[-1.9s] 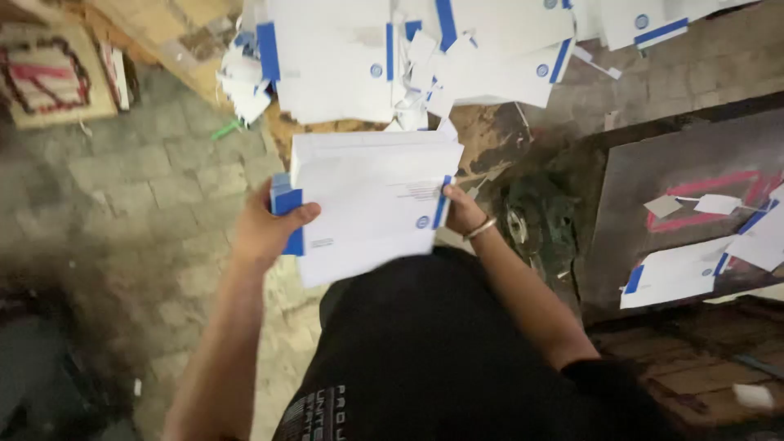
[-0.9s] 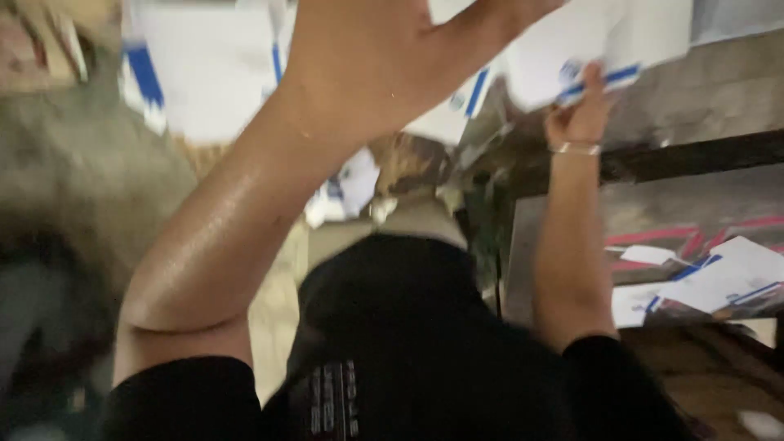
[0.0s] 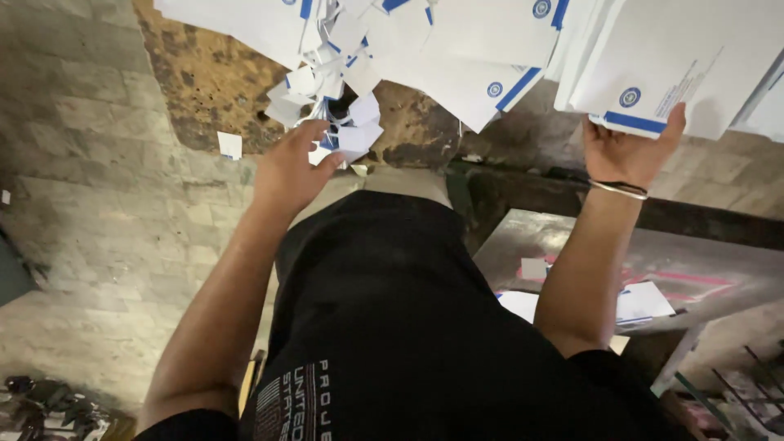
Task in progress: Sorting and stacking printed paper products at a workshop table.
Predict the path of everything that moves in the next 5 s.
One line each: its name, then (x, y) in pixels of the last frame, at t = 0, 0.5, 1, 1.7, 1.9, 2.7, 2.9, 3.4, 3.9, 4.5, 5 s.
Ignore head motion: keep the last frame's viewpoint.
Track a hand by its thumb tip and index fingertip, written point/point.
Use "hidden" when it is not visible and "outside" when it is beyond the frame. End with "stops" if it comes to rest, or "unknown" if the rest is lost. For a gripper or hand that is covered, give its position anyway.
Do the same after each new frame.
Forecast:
stack of white and blue envelope blanks: (677, 64) (706, 104) (706, 104) (706, 104) (706, 104) (706, 104) (706, 104) hidden hidden hidden hidden
thick stack of white and blue envelope blanks: (239, 22) (239, 22) (239, 22) (239, 22) outside outside outside outside outside outside outside
left hand: (341, 157)/(325, 127) (350, 165)/(338, 135) (328, 151)/(313, 120) (265, 76)/(236, 88) (281, 46)/(260, 64) (194, 14)/(210, 36) (212, 23)/(219, 34) (144, 71)/(88, 61) outside outside outside
right hand: (685, 111)/(643, 87) (631, 132)/(633, 132) (638, 122)/(642, 120) unknown

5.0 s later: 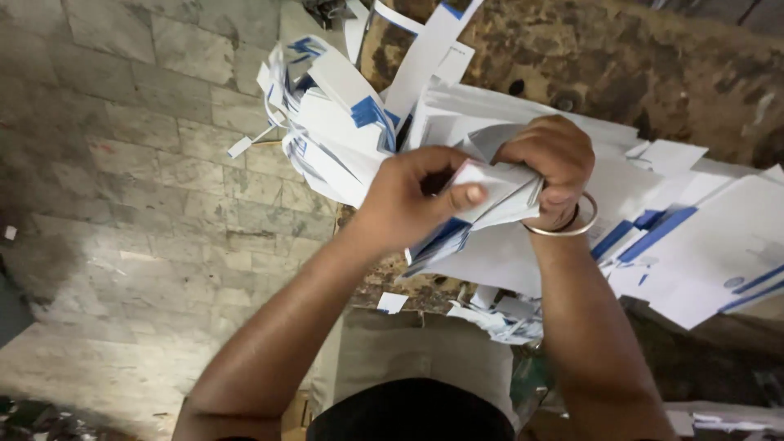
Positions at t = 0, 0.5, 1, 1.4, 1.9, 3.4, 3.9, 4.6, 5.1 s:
thick stack of white and blue envelope blanks: (490, 208) (506, 217) (509, 238) (508, 247) (522, 207) (492, 195) (512, 190) (513, 210) (496, 210)
bundle of paper offcut strips: (333, 123) (333, 123) (333, 123) (333, 123) (333, 123) (333, 123) (349, 132) (363, 147) (353, 145)
left hand: (486, 199)/(475, 172) (507, 219)/(480, 177) (527, 215)/(505, 201) (541, 205)/(516, 206) (570, 241)/(518, 226) (458, 134)/(408, 78) (484, 177)/(451, 134) (484, 181)/(476, 167) (491, 177)/(502, 168)
right hand: (541, 193)/(504, 160) (559, 196)/(511, 161) (604, 214)/(527, 179) (594, 215)/(526, 188) (620, 204)/(530, 171) (618, 206)/(533, 174) (627, 193)/(543, 135) (579, 220)/(515, 153) (559, 224)/(509, 149)

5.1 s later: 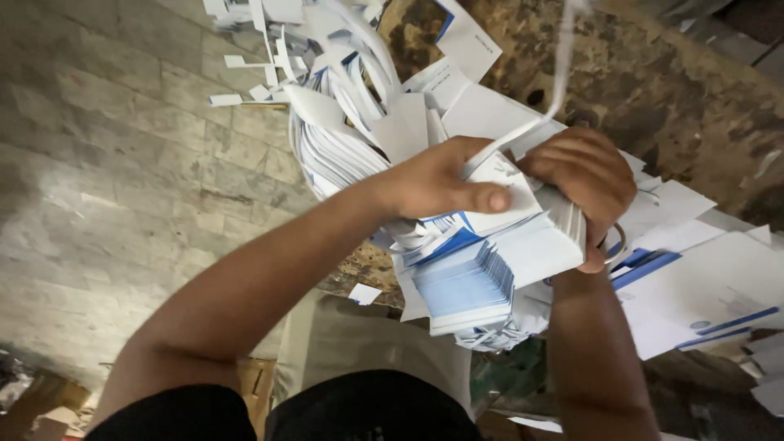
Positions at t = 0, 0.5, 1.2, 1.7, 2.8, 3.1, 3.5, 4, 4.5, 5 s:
thick stack of white and blue envelope blanks: (508, 239) (515, 248) (502, 239) (480, 176) (476, 221) (476, 228) (472, 225) (470, 230) (470, 208) (471, 213)
bundle of paper offcut strips: (355, 141) (369, 133) (362, 130) (349, 152) (294, 71) stops
left hand: (505, 200)/(514, 183) (519, 226)/(487, 209) (509, 223)/(505, 187) (490, 287)/(452, 231) (440, 110)/(474, 56) (454, 142)/(449, 92) (482, 160)/(487, 139) (472, 153)/(468, 134) unknown
right hand: (579, 271)/(527, 170) (544, 238)/(522, 169) (553, 227)/(526, 161) (519, 182)/(523, 156) (555, 250)/(512, 167) (554, 256)/(515, 172) (508, 226)/(506, 163) (496, 246)/(507, 171) (509, 242)/(513, 155) (490, 206)/(507, 132)

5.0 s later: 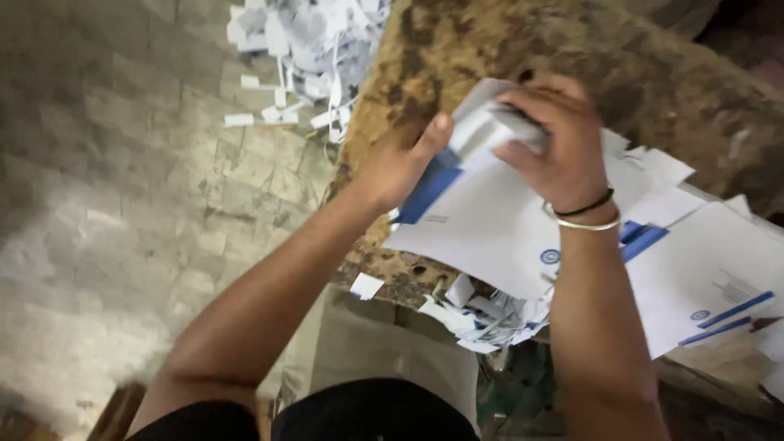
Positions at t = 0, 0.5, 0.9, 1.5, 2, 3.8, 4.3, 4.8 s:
thick stack of white and blue envelope blanks: (478, 196) (484, 179) (538, 210) (498, 240) (486, 205) (538, 229) (427, 194) (453, 186)
left hand: (439, 120)/(418, 119) (437, 191)/(397, 127) (487, 287)/(480, 222) (427, 245)/(444, 198) (422, 111)/(414, 116) (521, 217)/(493, 150) (342, 212)/(340, 188) (336, 247)/(371, 211)
right hand: (501, 159)/(511, 98) (636, 170)/(699, 146) (638, 160)/(644, 144) (653, 179)/(654, 154) (629, 166)/(641, 146) unknown

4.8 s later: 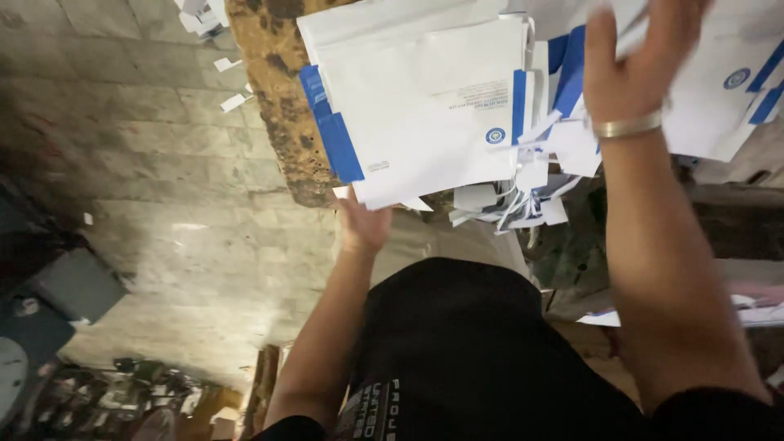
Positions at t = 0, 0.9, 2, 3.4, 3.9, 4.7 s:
thick stack of white and blue envelope blanks: (423, 104) (390, 89) (505, 93) (427, 54) (668, 155) (457, 35)
left hand: (331, 201)/(358, 158) (367, 165)/(357, 142) (449, 207)/(449, 175) (392, 99)/(372, 82) (572, 228)/(585, 182) (385, 93)/(385, 71)

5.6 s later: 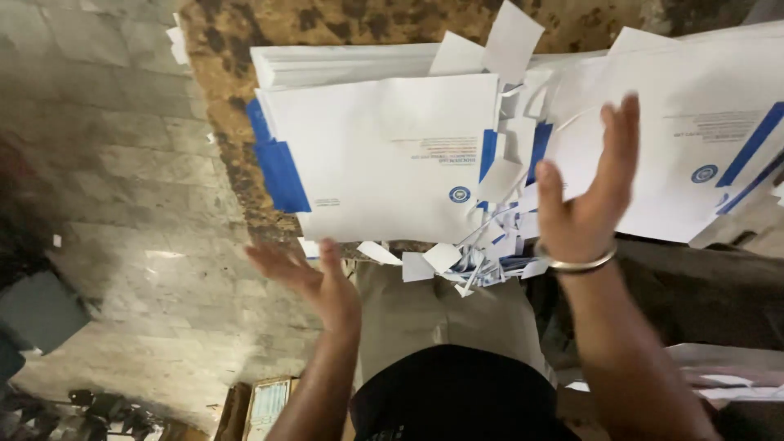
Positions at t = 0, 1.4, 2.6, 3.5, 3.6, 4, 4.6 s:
thin paper offcut with tabs: (512, 43) (560, 128) (559, 157) (576, 162) stops
left hand: (332, 238)/(269, 243) (450, 147)/(413, 91) (438, 157)/(402, 102) (344, 184)/(268, 151) (348, 181)/(270, 150) (361, 191)/(274, 150) (434, 182)/(421, 102)
right hand: (545, 159)/(606, 104) outside (587, 142)/(604, 141) (499, 212)/(527, 176) (519, 196)/(542, 169) (506, 95)/(520, 64) (548, 158)/(556, 98)

